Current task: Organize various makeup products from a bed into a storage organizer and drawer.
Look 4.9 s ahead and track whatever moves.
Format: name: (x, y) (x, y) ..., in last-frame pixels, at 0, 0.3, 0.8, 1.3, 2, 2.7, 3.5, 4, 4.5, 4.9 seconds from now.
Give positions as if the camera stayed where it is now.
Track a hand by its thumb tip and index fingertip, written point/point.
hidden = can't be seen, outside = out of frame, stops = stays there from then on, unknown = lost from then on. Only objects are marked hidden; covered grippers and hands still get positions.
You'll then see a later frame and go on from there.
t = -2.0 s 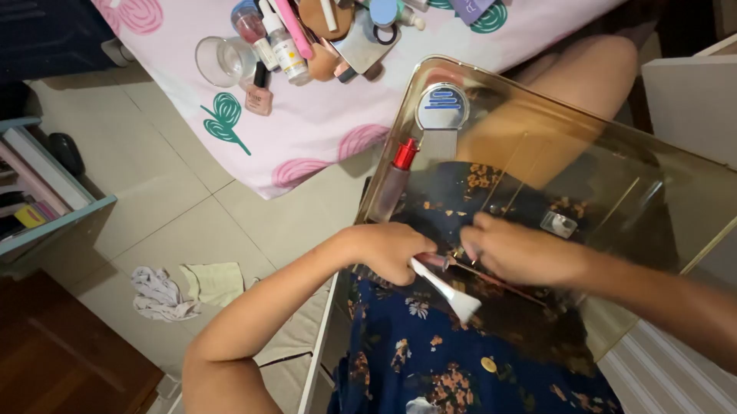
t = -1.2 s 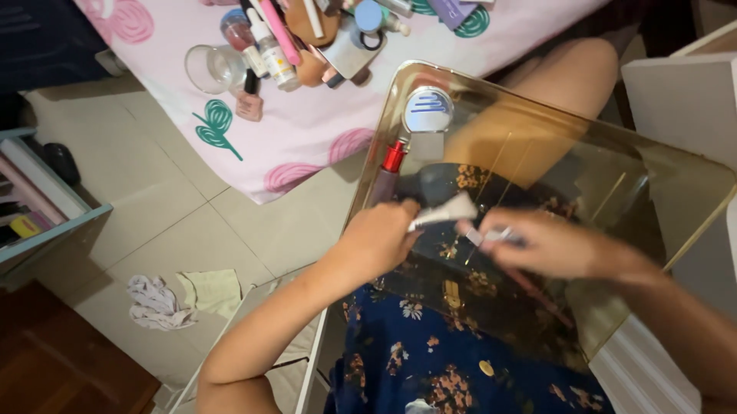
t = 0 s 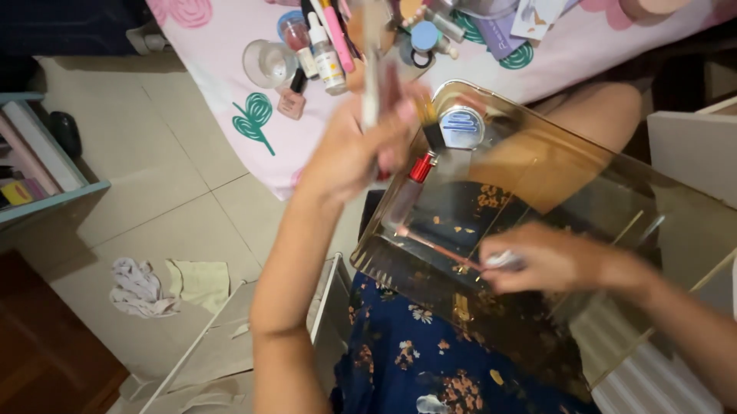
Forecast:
white makeup brush bunched with cosmetic tubes: (373, 83) (321, 19) (327, 14) (353, 17) (345, 90) stops
thin rose-gold makeup brush: (451, 254) (524, 39) hidden hidden hidden hidden hidden hidden hidden hidden
small amber perfume bottle: (424, 113) outside outside outside (481, 224) (513, 320) (523, 355) (521, 330) (539, 357) (557, 382)
black perfume cap: (434, 136) (367, 5) outside (407, 46) (513, 196) (551, 293) (560, 327) (569, 328) outside outside
left hand: (413, 109)/(429, 100) outside outside outside/(372, 0) (474, 251)/(468, 217) (519, 341)/(499, 327) (536, 374)/(508, 355) (527, 356)/(506, 333) outside outside
right hand: (495, 284)/(492, 277) (489, 8)/outside unknown

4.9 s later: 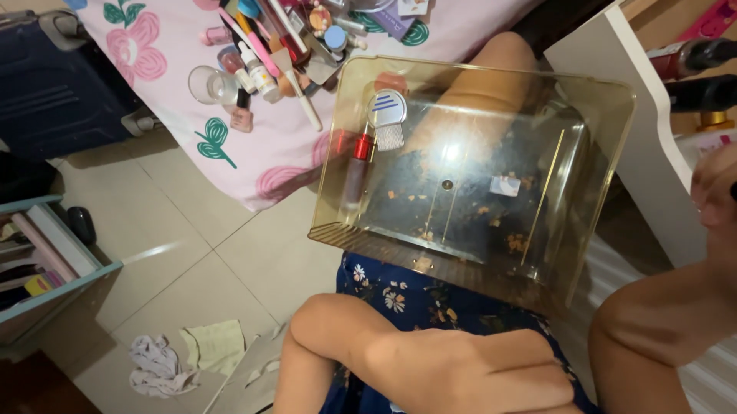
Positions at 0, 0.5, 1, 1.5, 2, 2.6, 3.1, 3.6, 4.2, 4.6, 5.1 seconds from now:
small amber perfume bottle: (536, 266) (562, 284) (535, 271) (544, 287) (552, 303) (546, 317) (562, 332) (511, 231) hidden hidden hidden
black perfume cap: (732, 191) (671, 223) (620, 250) (629, 259) (647, 275) (591, 308) (609, 319) (540, 213) hidden hidden hidden
left hand: (526, 402)/(559, 390) (576, 316)/(533, 302) (556, 283)/(530, 262) (473, 372)/(465, 378) (586, 355)/(527, 303) (577, 385)/(527, 312) (591, 397)/(527, 327) (538, 255)/(506, 223) (269, 10)/(276, 15) (281, 14)/(287, 40) (356, 118)/(344, 115)
right hand: (706, 201)/(719, 218) (675, 236)/(678, 210) (635, 259)/(613, 246) (662, 272)/(640, 248) (669, 296)/(639, 256) (613, 324)/(601, 282) (618, 341)/(604, 285) (551, 204)/(550, 188) (495, 166)/(484, 135) (492, 221)/(490, 197) (527, 236)/(532, 212)

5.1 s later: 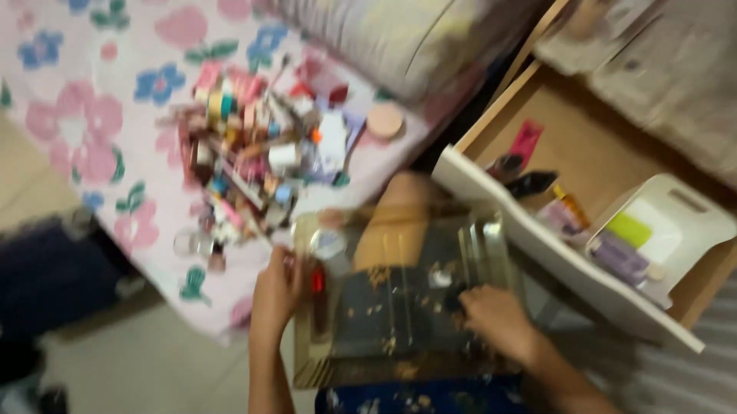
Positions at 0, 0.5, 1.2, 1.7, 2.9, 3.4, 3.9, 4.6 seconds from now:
translucent amber organizer drawer: (403, 296) (422, 310) stops
small clear pencil sharpener: (440, 278) (440, 278) (362, 292) (215, 221) hidden hidden hidden hidden
round white brush with blue stripes: (329, 245) (329, 245) (329, 245) (329, 245) (357, 205) (307, 141) (311, 133) (311, 133)
frosted bottle with red cap: (319, 301) (319, 301) (319, 301) (319, 301) (327, 285) (312, 283) (210, 180) (219, 153)
left hand: (300, 259)/(291, 258) (312, 279)/(305, 285) (360, 299)/(357, 266) (232, 214)/(228, 217) (327, 298)/(318, 279) (317, 292)/(307, 269) (200, 164)/(200, 173) (208, 212)/(202, 207)
right hand: (469, 328)/(466, 305) (462, 318)/(457, 283) (381, 286)/(362, 283) (347, 307)/(321, 259) (341, 202)/(342, 205) (296, 138)/(295, 145) (290, 143)/(289, 135) (473, 250)/(471, 236)

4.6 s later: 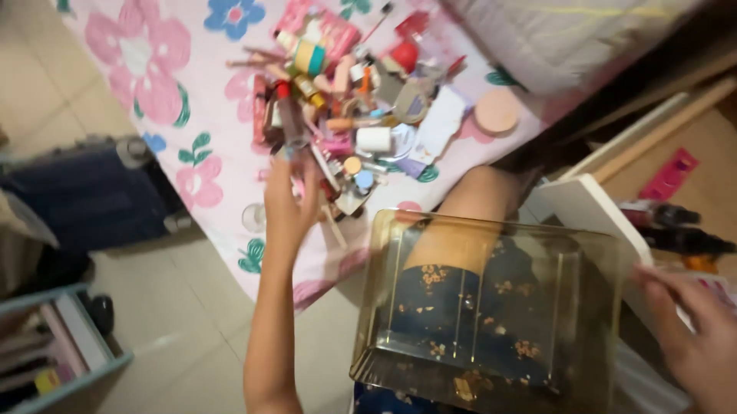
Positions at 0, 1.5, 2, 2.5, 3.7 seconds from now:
dark red lip tint tube: hidden outside outside outside (400, 121)
right hand: (643, 288)/(640, 267) outside outside outside outside

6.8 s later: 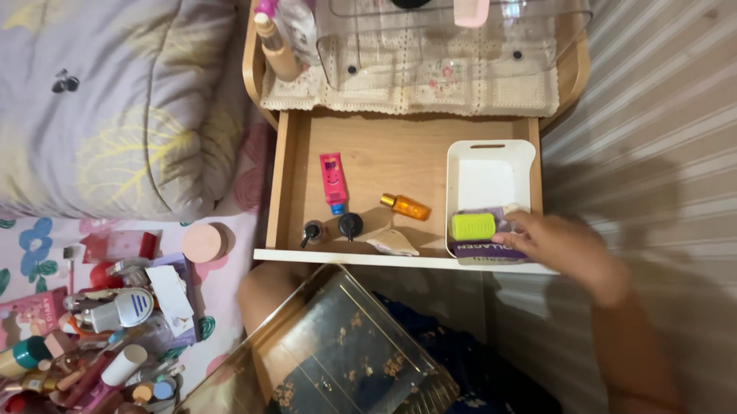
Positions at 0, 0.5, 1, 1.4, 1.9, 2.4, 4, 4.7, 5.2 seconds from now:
white printed blister pack: hidden outside (470, 105) (400, 281) (376, 303) (360, 315) (87, 126) (83, 45) (83, 45)
right hand: (500, 242)/(509, 227) outside outside (437, 265)/(419, 257) outside unknown

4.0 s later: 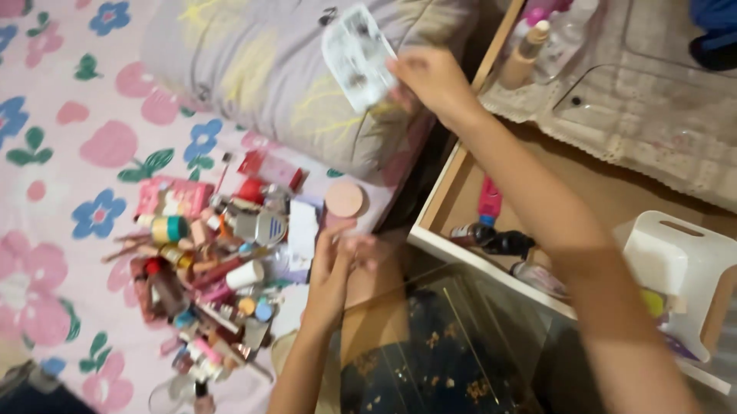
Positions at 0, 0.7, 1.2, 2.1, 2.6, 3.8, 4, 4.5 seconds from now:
translucent amber organizer drawer: (420, 351) (420, 351) (420, 351) (420, 351) (420, 351) (420, 351) (420, 351) (390, 364)
white printed blister pack: (359, 56) outside outside outside outside outside outside hidden
clear plastic organizer case: (656, 86) (656, 86) (656, 86) (656, 86) (703, 72) (685, 80) stops
left hand: (351, 245)/(354, 227) (303, 282)/(305, 267) (297, 289)/(298, 276) (338, 286)/(342, 274) (555, 170)/(566, 115) (552, 145)/(570, 80) (465, 214)/(485, 160) (293, 370)/(285, 343)
right hand: (389, 66)/(391, 82) outside (565, 6)/outside (727, 93)/outside outside outside (723, 226)/(736, 239) (492, 246)/(499, 211)

